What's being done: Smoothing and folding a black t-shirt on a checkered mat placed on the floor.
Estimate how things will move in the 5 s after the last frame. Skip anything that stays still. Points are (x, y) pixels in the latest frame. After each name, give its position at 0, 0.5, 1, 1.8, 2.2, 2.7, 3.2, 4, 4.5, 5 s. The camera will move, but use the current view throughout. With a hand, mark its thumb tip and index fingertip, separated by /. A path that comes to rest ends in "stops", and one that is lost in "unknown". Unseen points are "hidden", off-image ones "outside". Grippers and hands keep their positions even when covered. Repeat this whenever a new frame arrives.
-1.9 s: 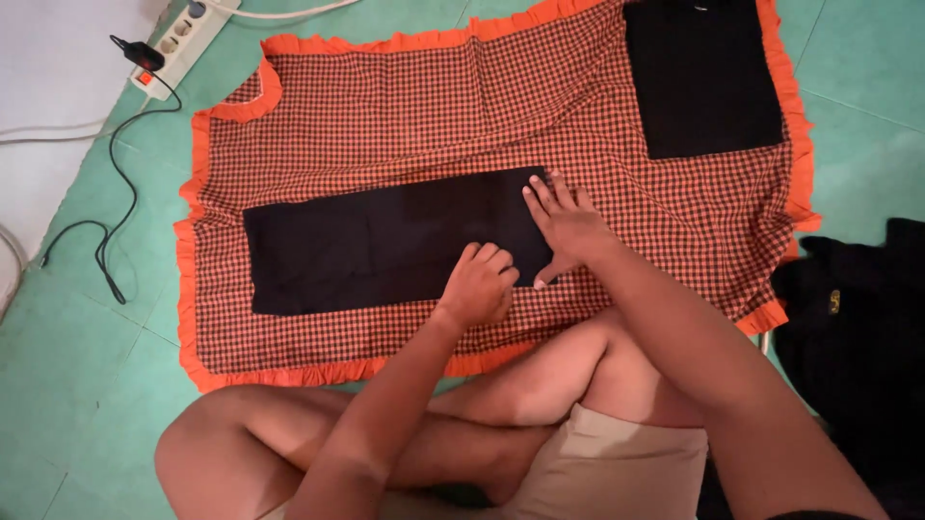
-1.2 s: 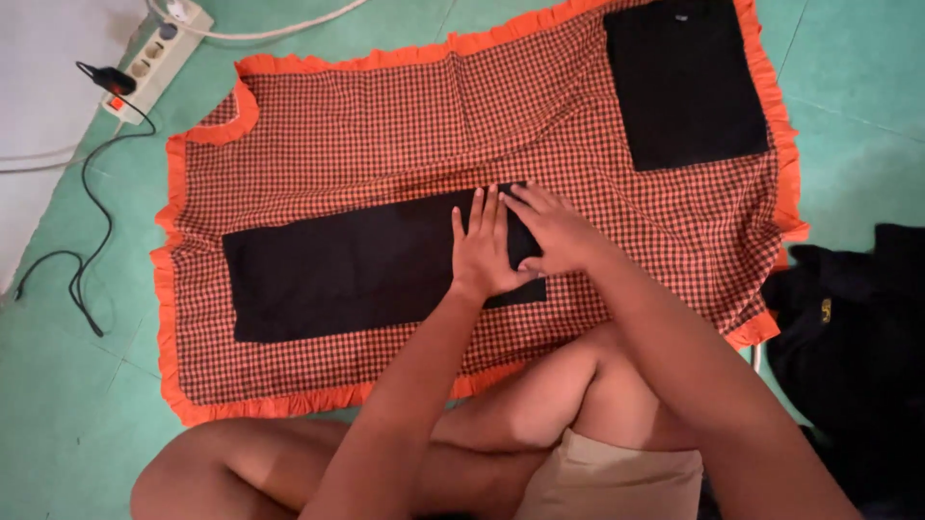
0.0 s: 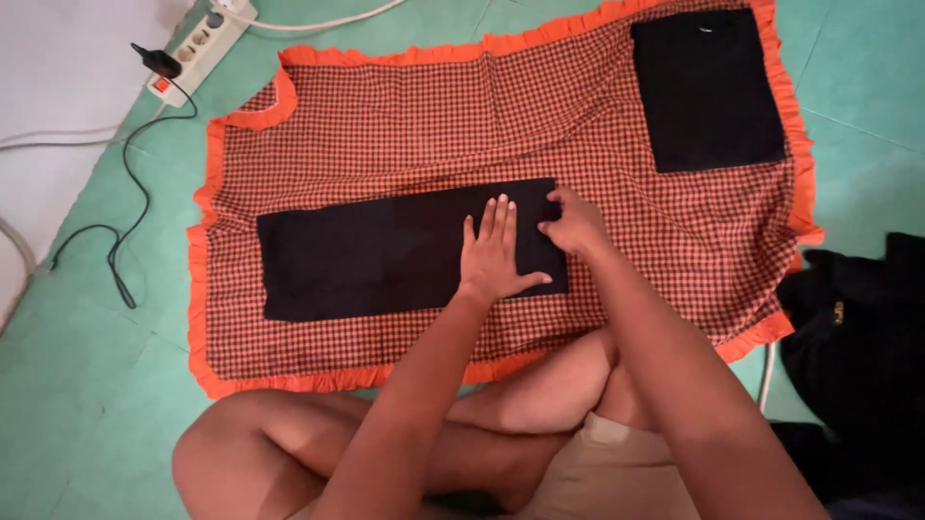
black t-shirt: (412, 251) (408, 251) (375, 260) (316, 268) (322, 263) (320, 259) (314, 265) (317, 263) (308, 263) (308, 263)
left hand: (548, 285)/(513, 206) (541, 268)/(522, 204) (460, 214)/(468, 205) (252, 260)/(246, 226) (269, 238)/(259, 234) (259, 231)/(254, 222) (275, 290)/(271, 283) (269, 295)/(255, 265) (310, 294)/(290, 216) (310, 299)/(302, 255)
right hand: (538, 225)/(551, 197) (537, 240)/(538, 204) (468, 251)/(447, 185) (375, 309)/(369, 237) (361, 325)/(352, 252) (338, 299)/(334, 238) (335, 311)/(331, 239) (353, 324)/(353, 224) (329, 315)/(339, 234) (339, 326)/(356, 236)

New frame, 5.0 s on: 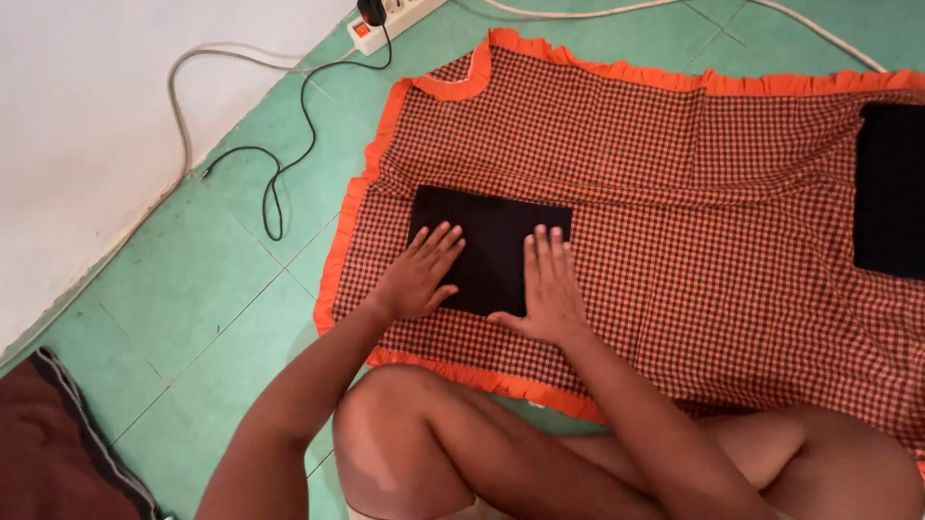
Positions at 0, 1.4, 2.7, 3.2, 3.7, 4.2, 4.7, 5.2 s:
left hand: (461, 288)/(465, 242) (410, 284)/(404, 270) (450, 253)/(439, 212) (459, 291)/(460, 195) (456, 279)/(444, 226) (464, 214)/(445, 179) (462, 135)/(439, 107) (459, 109)/(448, 71)
right hand: (486, 325)/(529, 239) (489, 306)/(501, 254) (479, 310)/(496, 245) (494, 315)/(507, 222) (457, 308)/(466, 230) (489, 180)/(506, 144) (491, 135)/(501, 105) (492, 144)/(498, 109)

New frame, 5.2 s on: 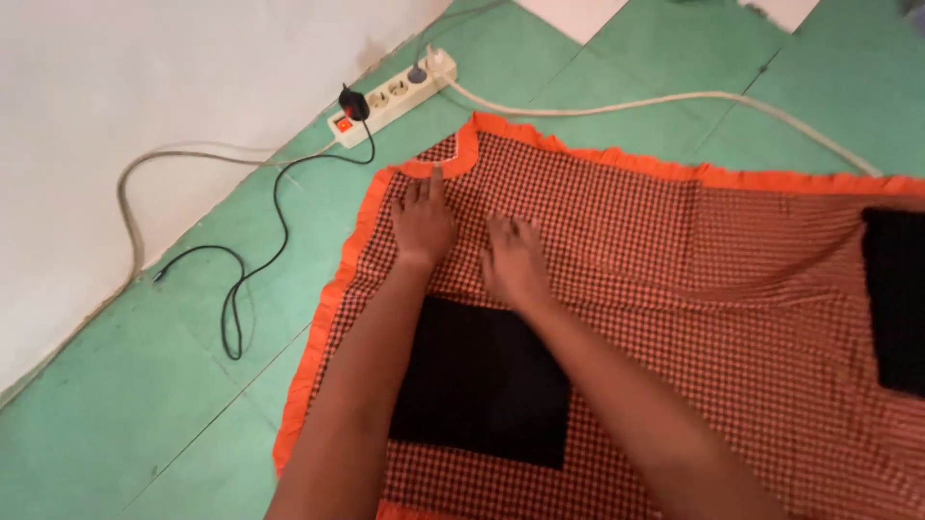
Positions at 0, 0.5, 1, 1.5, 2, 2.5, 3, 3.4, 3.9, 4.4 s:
left hand: (447, 210)/(435, 171) (482, 202)/(468, 177) (463, 177)/(445, 152) (445, 156)/(451, 150) (447, 157)/(433, 131) (472, 195)/(446, 158) (471, 440)/(462, 358) (471, 423)/(438, 341) (465, 387)/(433, 309) (478, 434)/(481, 371)
right hand: (482, 250)/(489, 215) (475, 263)/(486, 232) (466, 229)/(473, 195) (560, 180)/(569, 173) (675, 183)/(686, 181) (616, 208)/(659, 165) (481, 453)/(500, 367) (511, 460)/(550, 372) (492, 439)/(539, 348) (532, 425)/(573, 386)

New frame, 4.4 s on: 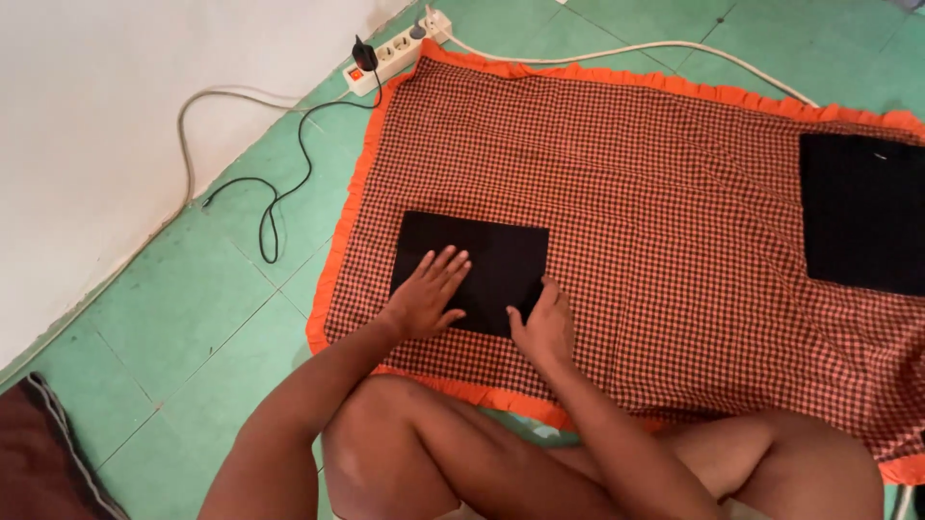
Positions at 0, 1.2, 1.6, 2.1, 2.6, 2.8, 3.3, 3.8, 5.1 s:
black t-shirt: (468, 274) (470, 273) (470, 269) (474, 245) (608, 253) (653, 290) (631, 278) (648, 274) (648, 274)
left hand: (467, 315)/(469, 264) (467, 344)/(468, 263) (451, 323)/(467, 260) (402, 272)/(410, 249) (549, 218)/(551, 217) (607, 252)/(600, 263) (602, 204)/(580, 217) (668, 287)/(660, 246) (617, 293)/(614, 241)
right hand: (512, 309)/(547, 277) (530, 327)/(505, 295) (527, 311)/(518, 300) (537, 269)/(524, 254) (705, 242)/(710, 236) (759, 268)/(755, 268) (719, 235)/(716, 238) (652, 287)/(665, 238) (638, 305)/(674, 247)

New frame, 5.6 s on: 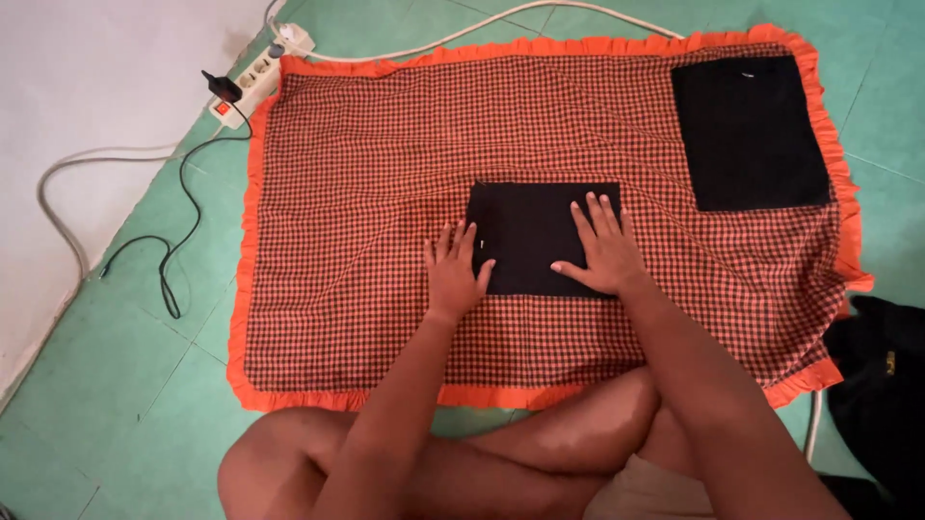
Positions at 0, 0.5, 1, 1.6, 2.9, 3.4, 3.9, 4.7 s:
left hand: (492, 261)/(473, 226) (480, 275)/(467, 268) (484, 284)/(466, 267) (474, 282)/(475, 291) (545, 238)/(512, 190) (548, 259)/(526, 207) (551, 252)/(524, 202) (535, 254)/(497, 211)
right hand: (554, 267)/(573, 206) (499, 203)/(493, 184) (484, 198)/(491, 188) (483, 184)/(489, 179) (570, 280)/(587, 200) (560, 282)/(577, 197) (567, 292)/(581, 206) (551, 292)/(569, 216)

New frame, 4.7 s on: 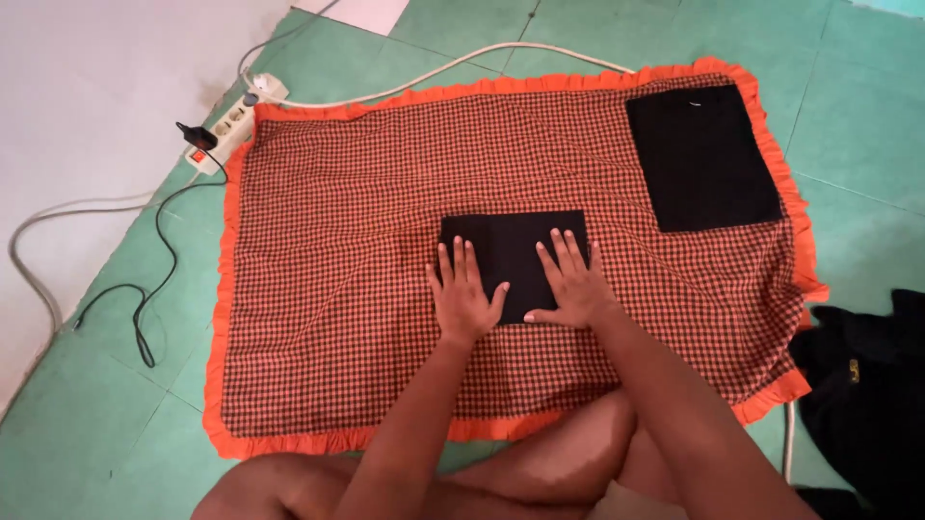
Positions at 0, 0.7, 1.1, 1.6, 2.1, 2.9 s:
left hand: (508, 285)/(469, 245) (481, 293)/(457, 261) (483, 294)/(456, 261) (486, 296)/(452, 260) (567, 275)/(540, 242) (540, 238)/(540, 232)
right hand: (526, 320)/(539, 246) (572, 261)/(599, 237) (572, 258)/(597, 244) (562, 268)/(559, 242) (551, 265)/(547, 233) (560, 227)/(523, 240)

